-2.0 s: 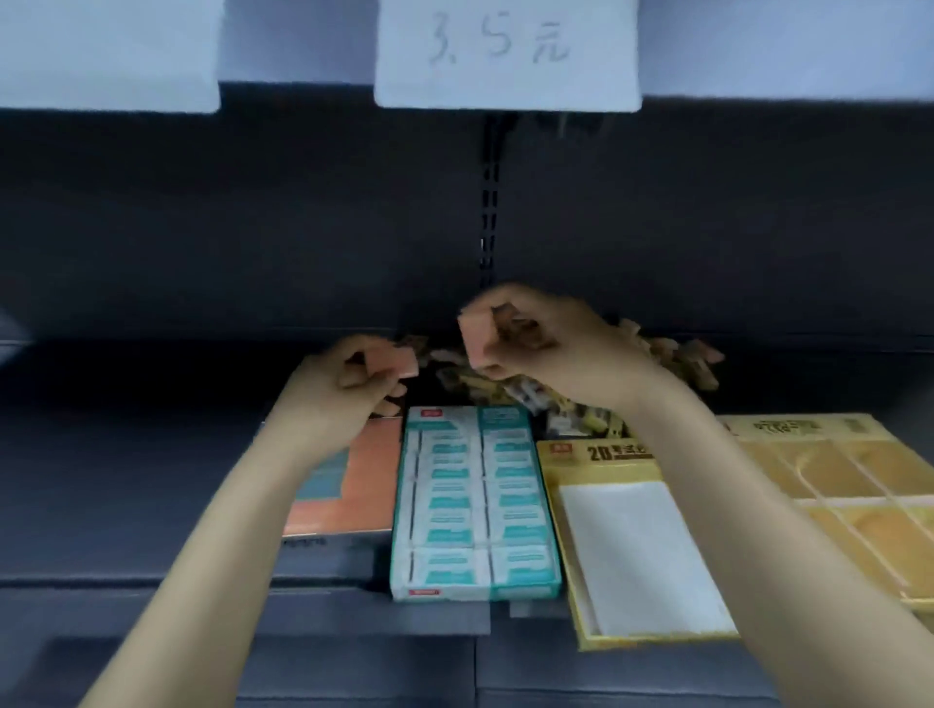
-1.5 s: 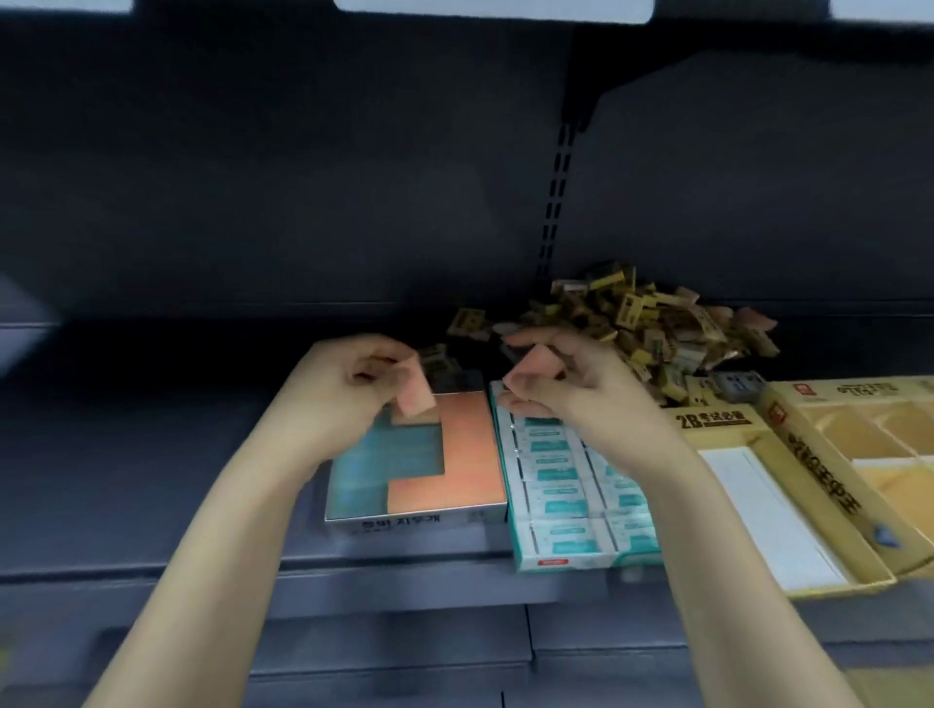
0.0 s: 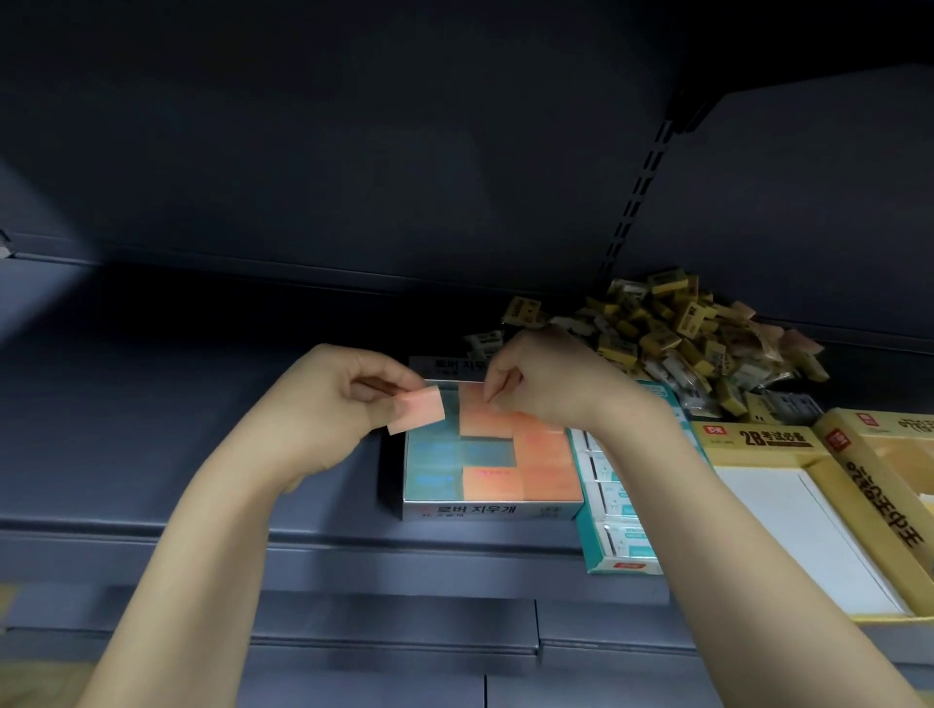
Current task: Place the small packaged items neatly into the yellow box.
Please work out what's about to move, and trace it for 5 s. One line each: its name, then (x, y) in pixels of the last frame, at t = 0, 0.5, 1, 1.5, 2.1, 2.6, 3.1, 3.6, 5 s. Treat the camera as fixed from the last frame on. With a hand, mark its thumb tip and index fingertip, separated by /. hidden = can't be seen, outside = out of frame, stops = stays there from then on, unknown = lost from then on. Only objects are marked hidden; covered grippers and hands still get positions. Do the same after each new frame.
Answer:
pink eraser: (416, 409) (449, 429) (494, 450) stops
left hand: (404, 407)/(429, 389) (442, 426)/(448, 413) (482, 444)/(497, 436) (499, 399)/(510, 402) (787, 328)/(772, 300) (801, 318)/(809, 281) (755, 327)/(727, 315) (730, 310)/(735, 305) (646, 371)/(676, 358)
right hand: (493, 393)/(478, 397) (463, 415)/(455, 403) (570, 393)/(542, 375) (657, 379)/(614, 363) (871, 407)/(838, 373) outside/(919, 362) (926, 368)/(875, 336) (832, 368)/(781, 334) (755, 344)/(747, 341)

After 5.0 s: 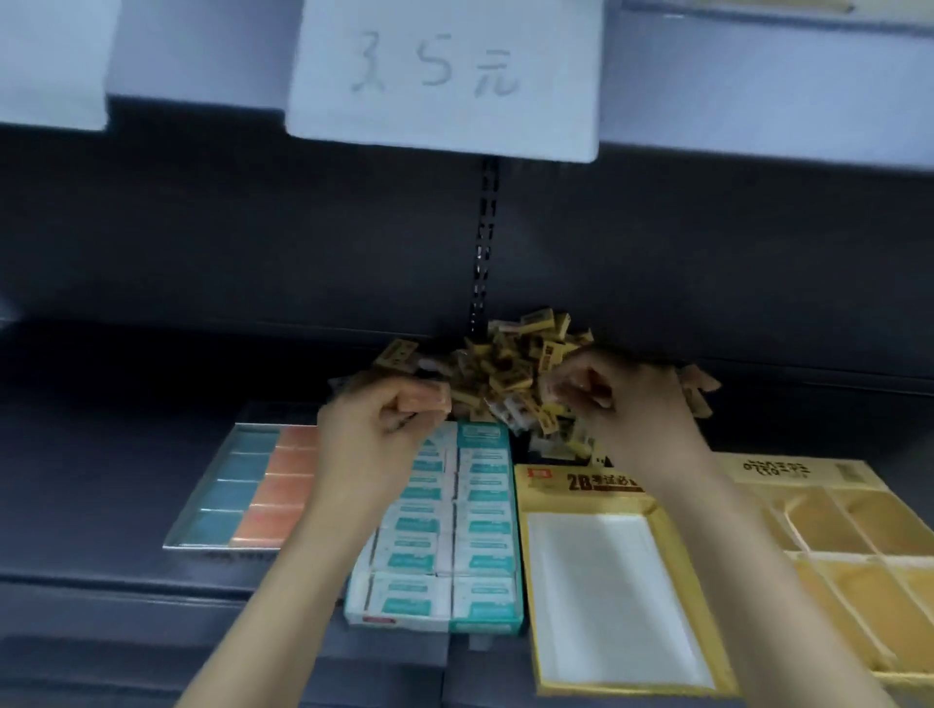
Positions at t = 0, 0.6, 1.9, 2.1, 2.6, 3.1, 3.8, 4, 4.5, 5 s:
pink eraser: (425, 399) (239, 377) (101, 422) (121, 427) (159, 430) (129, 414) (203, 457) (214, 460) (221, 467) (220, 466)
pink eraser: (562, 388) (359, 402) (254, 374) (246, 388) (232, 411) (247, 429) (247, 433) (256, 434) stops
left hand: (441, 413)/(446, 399) (263, 365)/(264, 384) (149, 396)/(159, 356) (172, 409)/(169, 381) (187, 430)/(192, 404) (163, 421)/(165, 358) (217, 444)/(210, 440) (228, 445)/(224, 440) (244, 445)/(221, 421) (253, 461)/(244, 422)
right hand: (561, 383)/(554, 380) (381, 393)/(363, 406) (265, 382)/(257, 371) (247, 389)/(243, 356) (232, 415)/(231, 390) (253, 420)/(249, 414) (245, 423)/(253, 407) (268, 423)/(282, 396) (253, 430)/(279, 397) (272, 419)/(294, 391)

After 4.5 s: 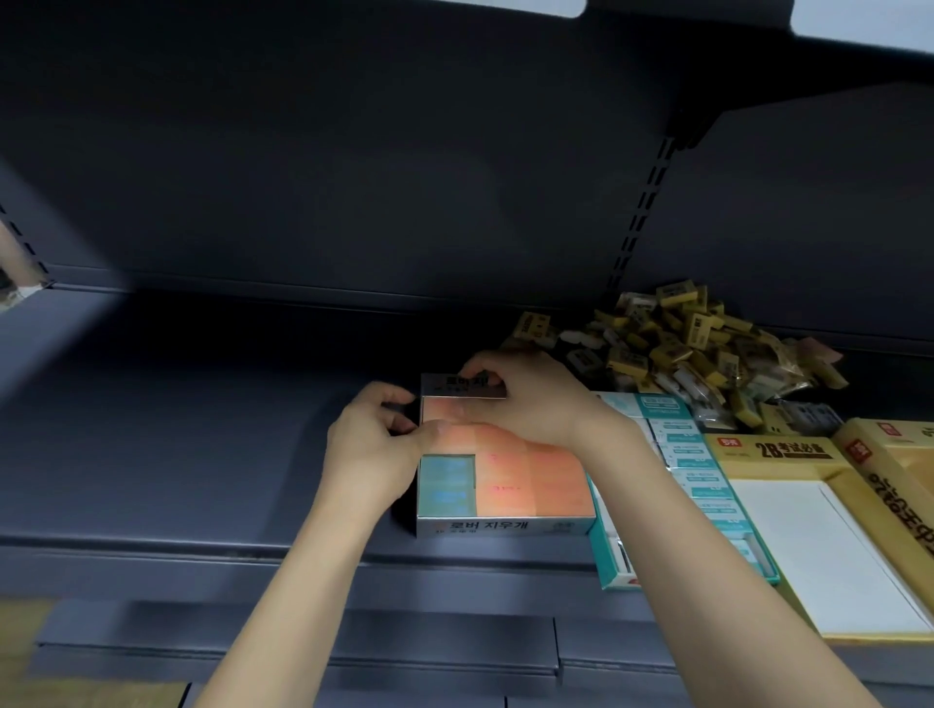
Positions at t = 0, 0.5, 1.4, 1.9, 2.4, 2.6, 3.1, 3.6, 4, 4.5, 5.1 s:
pink eraser: hidden hidden hidden hidden hidden hidden hidden hidden hidden (762, 332) (511, 401)
pink eraser: (822, 350) (822, 350) (822, 350) (822, 350) hidden hidden hidden hidden (897, 340) (830, 323) (597, 382)
left hand: (446, 418)/(417, 394) (461, 434)/(443, 395) (833, 345)/(825, 346) (822, 328)/(809, 309) (822, 339)/(807, 319) (841, 338)/(828, 316) (831, 323)/(855, 322) (800, 339)/(801, 347) (814, 335)/(808, 333) (789, 352)/(792, 341) (544, 422)/(543, 389)
right hand: (448, 403)/(455, 370) (470, 392)/(472, 364) (884, 364)/(835, 343) (879, 363)/(822, 338) (844, 363)/(805, 336) (848, 363)/(815, 350) (881, 380)/(844, 350) (899, 383)/(861, 355) (912, 343)/(879, 327) (841, 331)/(823, 309) (607, 385)/(595, 364)

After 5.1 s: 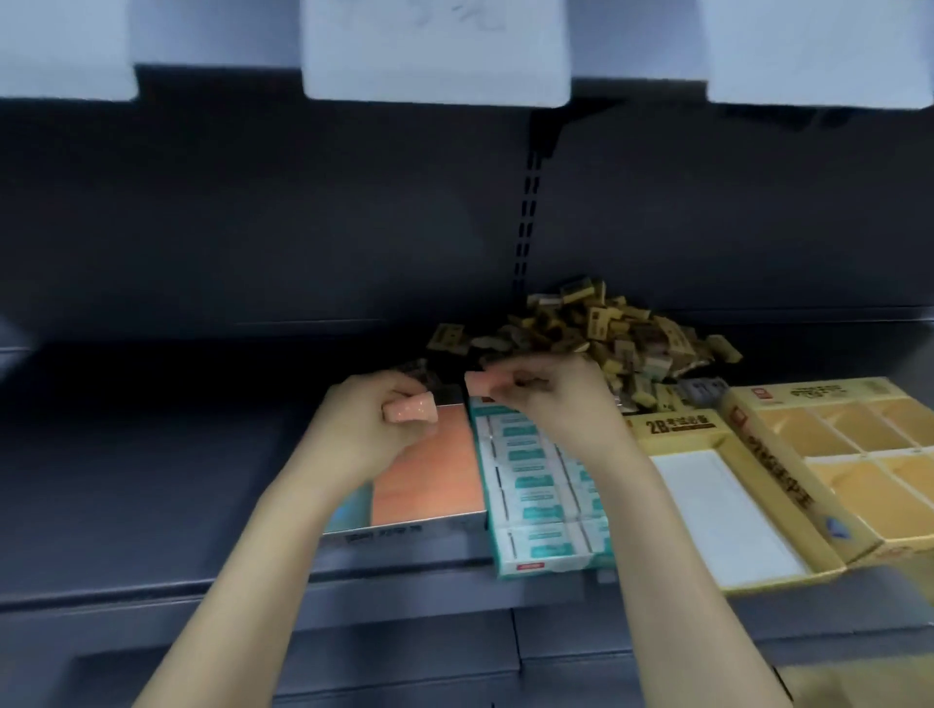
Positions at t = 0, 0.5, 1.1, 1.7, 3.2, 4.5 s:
pink eraser: (410, 410) (332, 457) (345, 476) stops
pink eraser: (487, 382) (408, 395) (386, 397) (340, 507) stops
left hand: (437, 426)/(433, 395) (336, 445)/(343, 440) (351, 455)/(339, 458) (301, 431)/(301, 431) (366, 433)/(346, 435) (577, 371)/(579, 369)
right hand: (494, 383)/(481, 365) (412, 399)/(400, 385) (377, 395)/(382, 386) (336, 495)/(339, 490) (465, 421)/(453, 420) (689, 374)/(663, 372)

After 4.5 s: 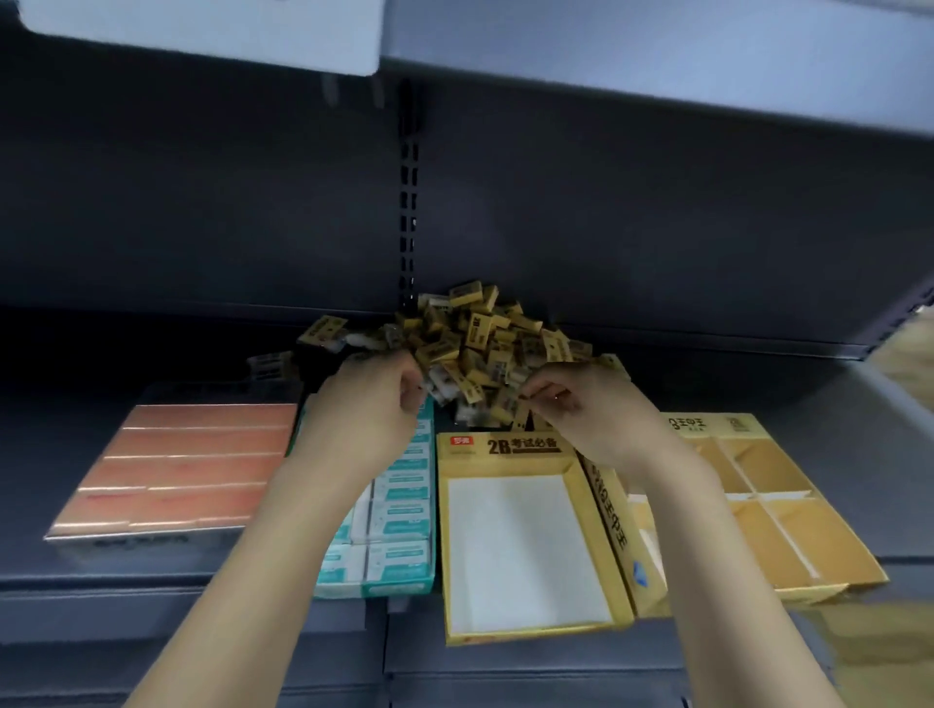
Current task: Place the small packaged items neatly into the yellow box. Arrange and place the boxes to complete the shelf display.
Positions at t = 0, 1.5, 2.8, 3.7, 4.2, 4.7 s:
teal and white eraser: hidden (515, 377) (395, 503) (344, 542) (329, 556) (329, 556)
left hand: (415, 380)/(419, 378) (460, 355)/(463, 313) (277, 521)/(276, 454) (270, 459)/(283, 400) (395, 370)/(409, 340) (453, 388)/(492, 385)
right hand: (533, 394)/(513, 389) (521, 378)/(509, 357) (378, 510)/(370, 516) (322, 548)/(338, 549) (428, 466)/(415, 467) (538, 444)/(517, 424)

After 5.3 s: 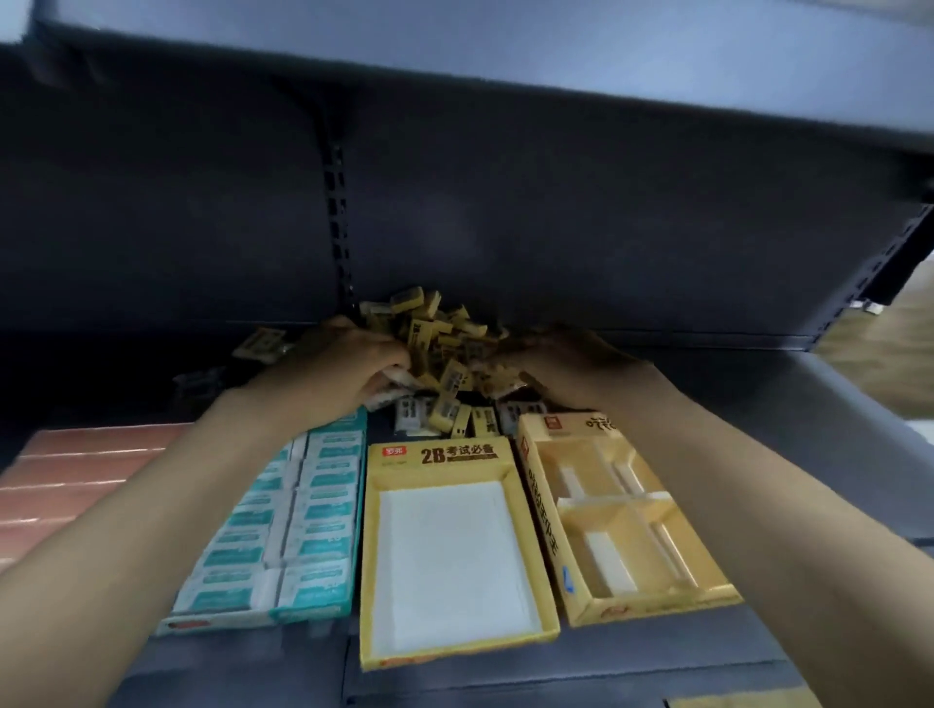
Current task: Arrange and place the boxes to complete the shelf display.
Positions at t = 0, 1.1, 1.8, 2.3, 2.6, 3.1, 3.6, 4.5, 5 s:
wrapped 2B eraser pack: (391, 382) (409, 373) (527, 377) (526, 371) (543, 390) (575, 435) (579, 468) (571, 475) (569, 475)
wrapped 2B eraser pack: hidden (486, 351) (586, 370) (584, 365) (596, 367) (609, 377) (629, 430) (622, 470) (621, 474)
left hand: (394, 373)/(412, 368) (380, 353)/(399, 314) (512, 368)/(502, 352) (516, 371)/(509, 344) (535, 378)/(527, 354) (567, 420)/(566, 402) (583, 454)/(588, 437) (568, 443)/(570, 381) (594, 418)/(570, 389)
right hand: (501, 376)/(486, 363) (488, 348)/(469, 336) (585, 382)/(576, 373) (595, 370)/(583, 361) (605, 366)/(593, 368) (617, 374)/(610, 366) (637, 430)/(623, 404) (619, 458)/(606, 447) (603, 450)/(583, 391)

